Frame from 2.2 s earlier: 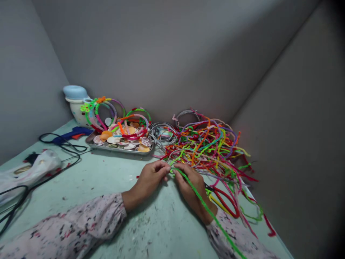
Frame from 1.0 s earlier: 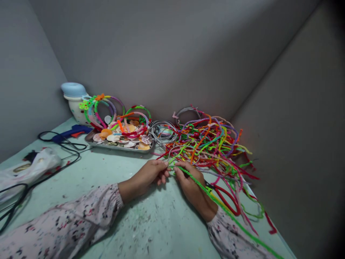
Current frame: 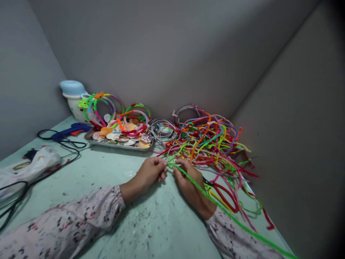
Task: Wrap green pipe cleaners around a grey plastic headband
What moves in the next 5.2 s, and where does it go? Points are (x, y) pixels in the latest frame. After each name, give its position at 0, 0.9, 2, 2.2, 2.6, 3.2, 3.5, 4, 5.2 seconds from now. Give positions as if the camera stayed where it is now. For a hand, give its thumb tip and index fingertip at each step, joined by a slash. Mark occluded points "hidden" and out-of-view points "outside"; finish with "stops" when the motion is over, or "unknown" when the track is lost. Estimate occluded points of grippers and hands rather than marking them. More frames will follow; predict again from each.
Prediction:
long green pipe cleaner: (215, 201) (177, 209) (171, 210) (167, 210) (167, 211) (169, 213) (168, 214) stops
grey plastic headband: (168, 153) (169, 154) (172, 154) stops
right hand: (177, 168)/(176, 160) (174, 172)/(168, 169) (174, 173)/(168, 169) (172, 173)/(168, 169) (172, 174)/(167, 169) (171, 174)/(167, 170) (175, 171)/(170, 165) (174, 170)/(171, 166) (174, 171)/(170, 169)

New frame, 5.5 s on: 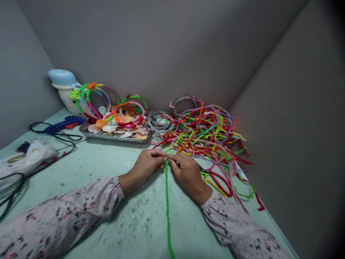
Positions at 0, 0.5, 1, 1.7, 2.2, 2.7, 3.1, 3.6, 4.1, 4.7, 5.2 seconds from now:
long green pipe cleaner: (168, 203) (166, 204) (166, 204) (165, 204) (167, 203) (167, 203) (167, 203) (162, 204) (160, 203) (153, 202) (155, 203)
left hand: (168, 159)/(169, 157) (168, 156)/(168, 159) (168, 159)/(169, 155) (168, 159)/(171, 155) (168, 158)/(166, 151) (170, 158)/(169, 155) (170, 159)/(167, 153) (169, 158)/(166, 150) (168, 157)/(164, 150) (167, 156)/(165, 151) (168, 156)/(166, 152)

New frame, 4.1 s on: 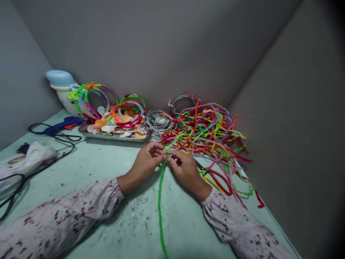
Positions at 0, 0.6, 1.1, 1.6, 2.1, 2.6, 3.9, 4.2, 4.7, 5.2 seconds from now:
long green pipe cleaner: (160, 202) (153, 202) (155, 202) (157, 203) (152, 205) (174, 205) (195, 200) (173, 204) (167, 208) (162, 208)
grey plastic headband: (170, 145) (171, 146) (172, 146) (173, 147) (172, 148) (173, 148) (171, 147) (174, 149) (176, 151) (177, 154)
left hand: (167, 157)/(164, 149) (166, 156)/(164, 150) (168, 155)/(165, 152) (167, 157)/(166, 156) (165, 161)/(165, 156) (167, 161)/(166, 154) (166, 159)/(163, 155) (165, 159)/(162, 158) (164, 161)/(161, 160) (165, 161)/(162, 162)
right hand: (170, 159)/(165, 153) (169, 158)/(165, 153) (172, 159)/(165, 154) (173, 160)/(166, 155) (172, 162)/(164, 157) (173, 162)/(164, 157) (172, 161)/(164, 157) (172, 162)/(164, 158) (170, 165)/(165, 162) (169, 166)/(166, 163)

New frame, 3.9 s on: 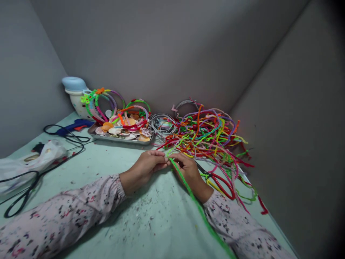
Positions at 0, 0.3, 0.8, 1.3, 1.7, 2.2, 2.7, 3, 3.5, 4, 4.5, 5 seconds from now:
long green pipe cleaner: (195, 201) (174, 204) (168, 207) (164, 207) (161, 208) (162, 210) (224, 208) (202, 208) (224, 208) (217, 148) (218, 141) (214, 138)
grey plastic headband: (174, 149) (176, 150) (178, 153) (179, 155) (178, 155) (179, 155) (178, 156) (178, 156) (178, 156) (180, 157) stops
right hand: (174, 162)/(166, 158) (174, 163)/(166, 159) (172, 166)/(167, 163) (171, 167)/(168, 164) (168, 170)/(167, 165) (169, 167)/(166, 164) (171, 167)/(167, 167) (172, 167)/(167, 166) (172, 167)/(167, 168) (171, 166)/(167, 166) (171, 165)/(168, 166) (171, 164)/(170, 165)

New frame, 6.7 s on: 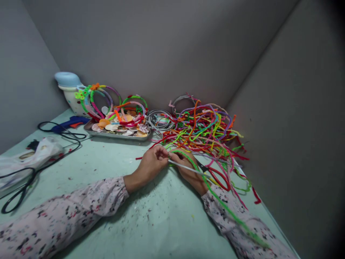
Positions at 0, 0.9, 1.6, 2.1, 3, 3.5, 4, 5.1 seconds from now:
long green pipe cleaner: (208, 186) (212, 179) (212, 179) (212, 177) (207, 179) (209, 180) (206, 177) (202, 180)
grey plastic headband: (187, 168) (190, 162) (190, 162) (190, 160) (190, 161) (187, 165) (185, 164) (185, 169)
left hand: (169, 160)/(168, 156) (170, 159)/(170, 161) (169, 159)/(169, 162) (169, 159)/(169, 162) (169, 160)/(168, 163) (169, 159)/(168, 162) (168, 158)/(167, 160) (164, 157)/(165, 159)

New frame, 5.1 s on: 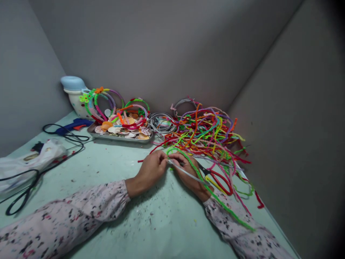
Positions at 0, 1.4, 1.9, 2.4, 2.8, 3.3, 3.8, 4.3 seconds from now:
long green pipe cleaner: (204, 183) (211, 174) (211, 173) (209, 173) (209, 173) (209, 174) (212, 174) (211, 173)
grey plastic headband: (187, 173) (191, 167) (192, 165) (192, 166) (192, 166) (193, 168) (195, 164) (194, 163)
left hand: (166, 159)/(167, 162) (169, 159)/(173, 156) (171, 160)/(171, 158) (173, 161)/(170, 160) (172, 160)/(170, 159) (171, 161)/(172, 160) (175, 159)/(173, 162) (174, 160)/(173, 164)

